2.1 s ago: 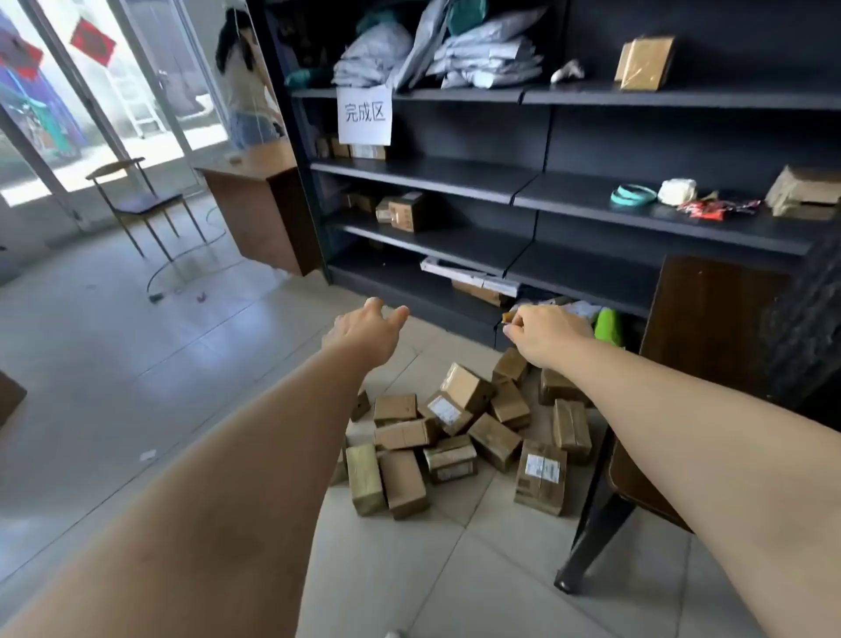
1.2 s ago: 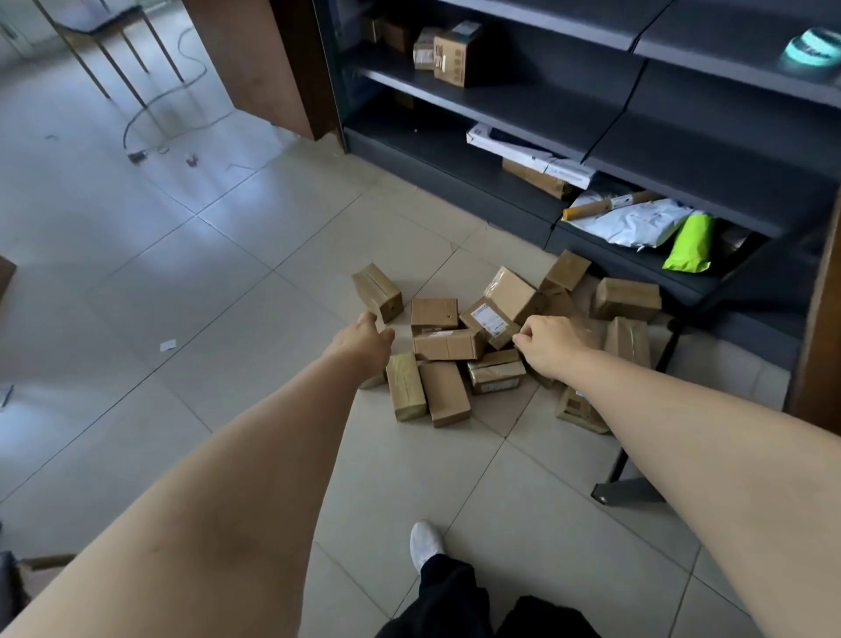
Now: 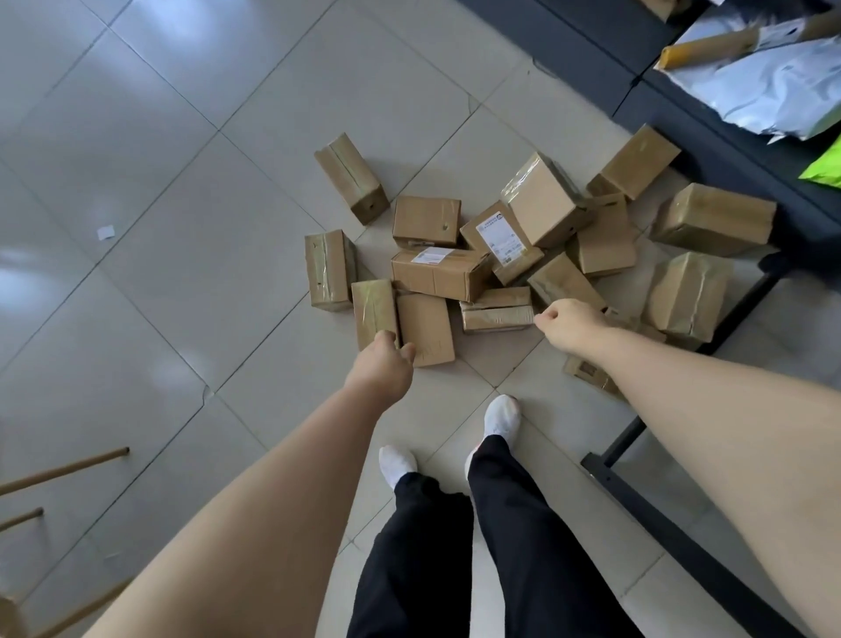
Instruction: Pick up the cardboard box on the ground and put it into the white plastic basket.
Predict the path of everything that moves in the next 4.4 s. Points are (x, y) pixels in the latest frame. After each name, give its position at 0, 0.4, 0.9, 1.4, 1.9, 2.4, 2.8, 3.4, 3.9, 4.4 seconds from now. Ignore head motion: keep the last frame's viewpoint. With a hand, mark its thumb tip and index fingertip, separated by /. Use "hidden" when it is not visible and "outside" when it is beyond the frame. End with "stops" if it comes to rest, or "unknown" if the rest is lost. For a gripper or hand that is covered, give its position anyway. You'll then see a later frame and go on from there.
long cardboard box with white and red label: (440, 272) (440, 272) (440, 272) (440, 276) (424, 269) (405, 230) (413, 167) outside hidden hidden
left hand: (408, 341)/(389, 335) (435, 307)/(418, 315) (430, 274)/(424, 290) (437, 262)/(427, 285) (412, 256)/(402, 271) (366, 218)/(376, 222) (343, 137)/(378, 153) unknown
right hand: (538, 313)/(543, 330) (517, 296)/(517, 310) (484, 252)/(483, 257) (471, 254)/(483, 254) (452, 254)/(451, 264) (425, 195)/(416, 216) (456, 117)/(435, 144) unknown

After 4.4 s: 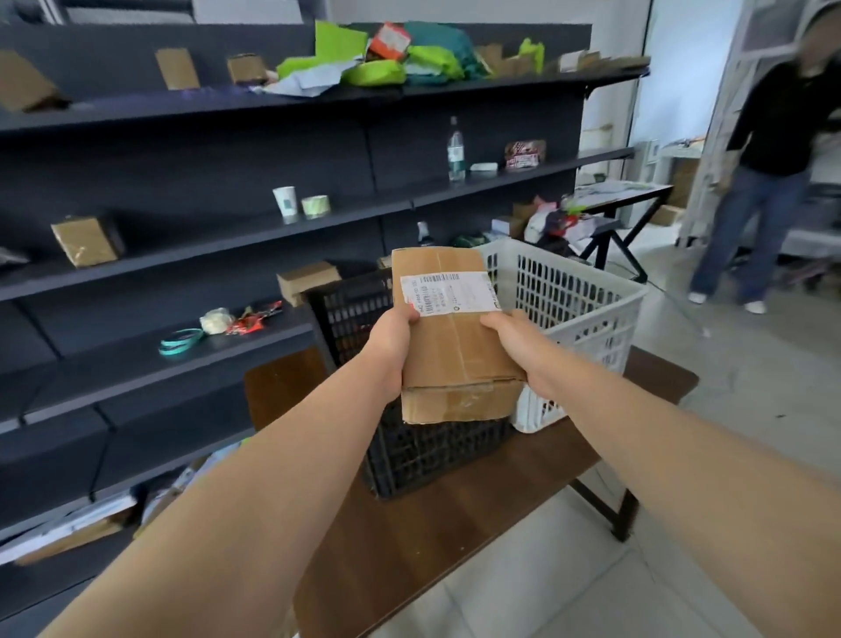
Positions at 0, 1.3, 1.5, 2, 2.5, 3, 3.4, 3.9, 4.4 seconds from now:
long cardboard box with white and red label: (453, 332) (495, 334) (472, 342) (471, 364) (471, 364) hidden hidden hidden hidden
left hand: (415, 313)/(426, 314) (492, 297)/(487, 306) (478, 307)/(461, 309) (469, 279)/(465, 270) (404, 281)/(405, 261) (200, 566)/(221, 516) outside outside outside
right hand: (482, 313)/(492, 318) (515, 291)/(513, 300) (500, 302)/(495, 307) (490, 286)/(480, 283) (433, 263)/(422, 265) (308, 438)/(287, 452) (208, 590)/(183, 609) outside outside

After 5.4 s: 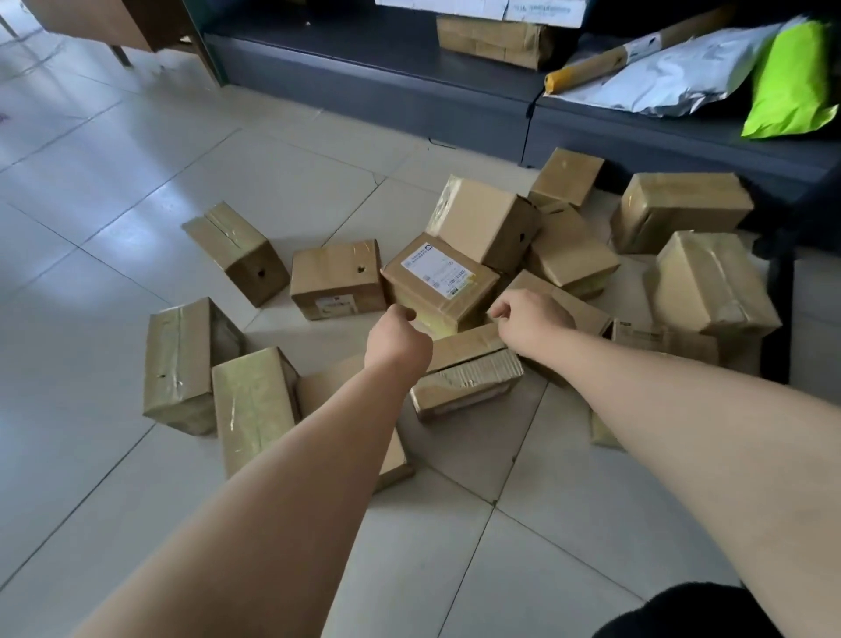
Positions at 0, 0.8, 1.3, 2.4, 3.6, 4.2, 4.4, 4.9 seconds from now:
cardboard box with white and yellow label: (464, 370) (473, 397) (481, 426) (410, 427) stops
cardboard box with yellowish tape over its label: (568, 310) (568, 310) (568, 310) (530, 334) (499, 364) (519, 365) (520, 366) (548, 436)
left hand: (407, 336)/(407, 306) (415, 341)/(417, 371) (433, 353)/(435, 348) (470, 385)/(479, 360) (530, 378)/(463, 373) (471, 358)/(484, 366) (473, 350)/(496, 361) (447, 379)/(451, 353)
right hand: (506, 316)/(491, 311) (515, 336)/(522, 352) (519, 392)/(512, 409) (561, 363)/(552, 360) (513, 375)/(527, 389) (541, 339)/(540, 345) (550, 338)/(546, 336) (550, 368)/(534, 360)

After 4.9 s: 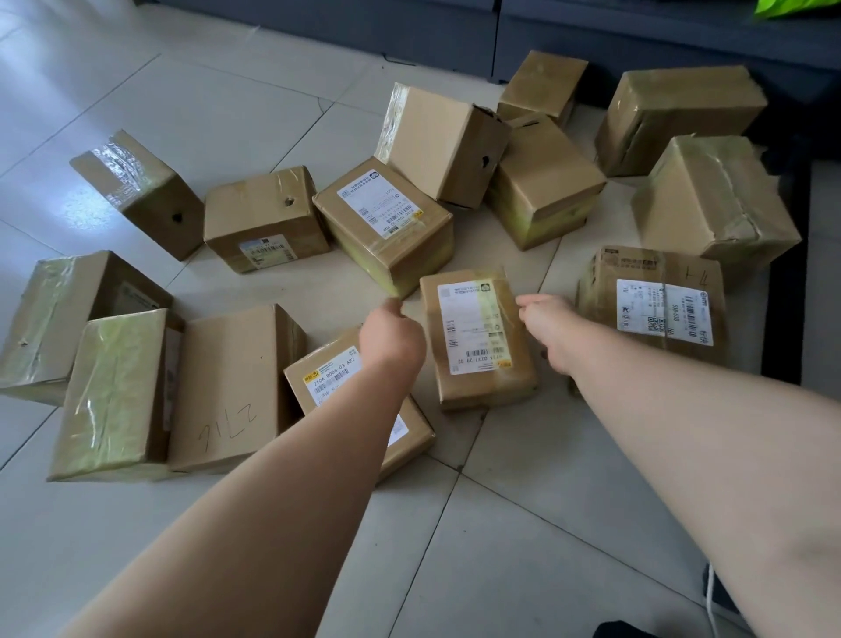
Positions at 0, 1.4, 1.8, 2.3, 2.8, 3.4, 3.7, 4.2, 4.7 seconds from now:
cardboard box with white and yellow label: (344, 391) (488, 277) (500, 297) (438, 308) (322, 192) hidden hidden hidden hidden
cardboard box with yellowish tape over its label: (476, 337) (476, 337) (476, 337) (448, 403) (385, 418) hidden hidden hidden hidden
left hand: (393, 326)/(400, 296) (417, 248)/(433, 267) (441, 266)/(460, 298) (374, 274)/(423, 304) (193, 115)/(319, 215) unknown
right hand: (522, 308)/(502, 299) (518, 212)/(531, 235) (537, 259)/(522, 295) (472, 261)/(438, 302) (415, 97)/(359, 207) unknown

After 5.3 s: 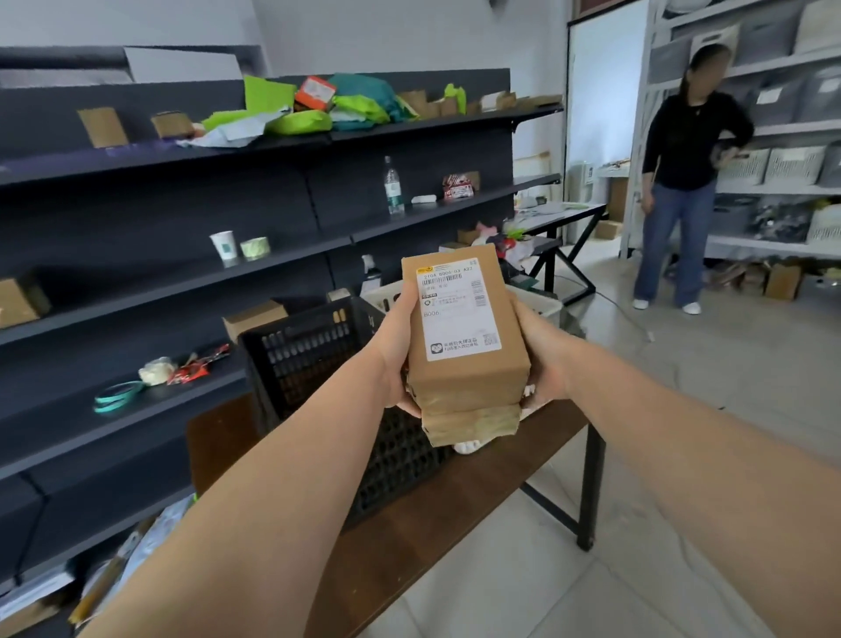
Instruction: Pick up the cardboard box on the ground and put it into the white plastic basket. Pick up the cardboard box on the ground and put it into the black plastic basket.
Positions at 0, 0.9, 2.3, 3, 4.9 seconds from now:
cardboard box with white and yellow label: (463, 324) (458, 253) (455, 290) hidden hidden
cardboard box with yellowish tape over its label: (470, 422) (471, 301) (470, 318) hidden hidden
left hand: (419, 273)/(447, 323) (433, 227)/(453, 252) (407, 280)/(397, 285) (169, 505)/(151, 507) outside
right hand: (490, 281)/(475, 341) (474, 239)/(464, 260) (427, 284)/(412, 278) (242, 448)/(209, 464) outside

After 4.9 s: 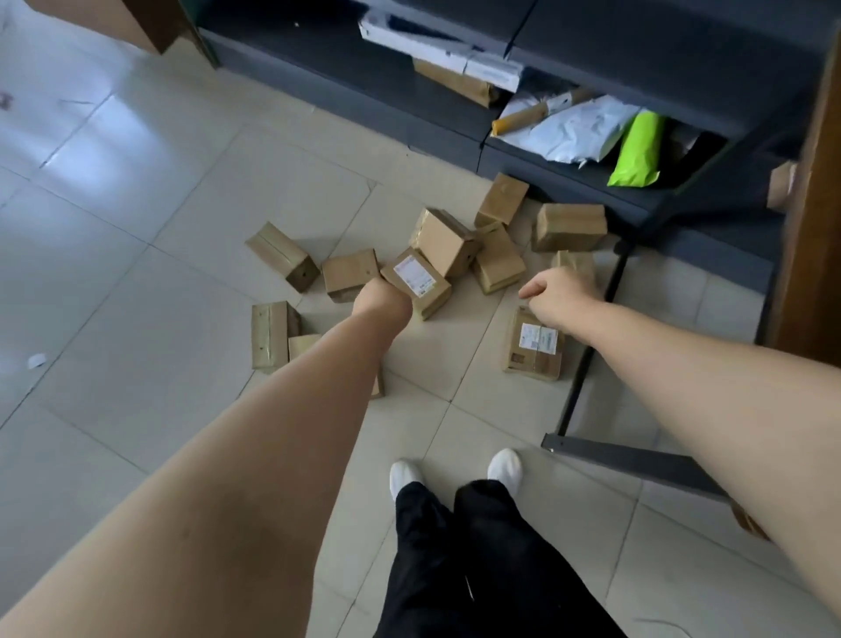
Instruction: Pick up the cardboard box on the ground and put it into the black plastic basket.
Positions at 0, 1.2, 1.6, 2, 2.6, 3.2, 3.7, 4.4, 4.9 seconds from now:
taped cardboard box with white shipping label: (417, 281) (417, 281) (417, 287) (422, 302) (419, 324) (431, 326) (426, 331) (416, 337) (425, 328)
left hand: (396, 315)/(398, 304) (407, 320)/(407, 308) (402, 321)/(402, 310) (407, 309)/(405, 315) (397, 306)/(412, 326) (408, 317)/(407, 312) (413, 311)/(415, 305) (416, 332)/(402, 324) (356, 324)/(357, 305)
right hand: (537, 297)/(515, 293) (452, 308)/(446, 301) (448, 311)/(435, 292) (443, 308)/(449, 305) (419, 311)/(438, 299) (449, 309)/(445, 299) (440, 303)/(435, 316) (439, 319)/(433, 319) (416, 315)/(405, 316)

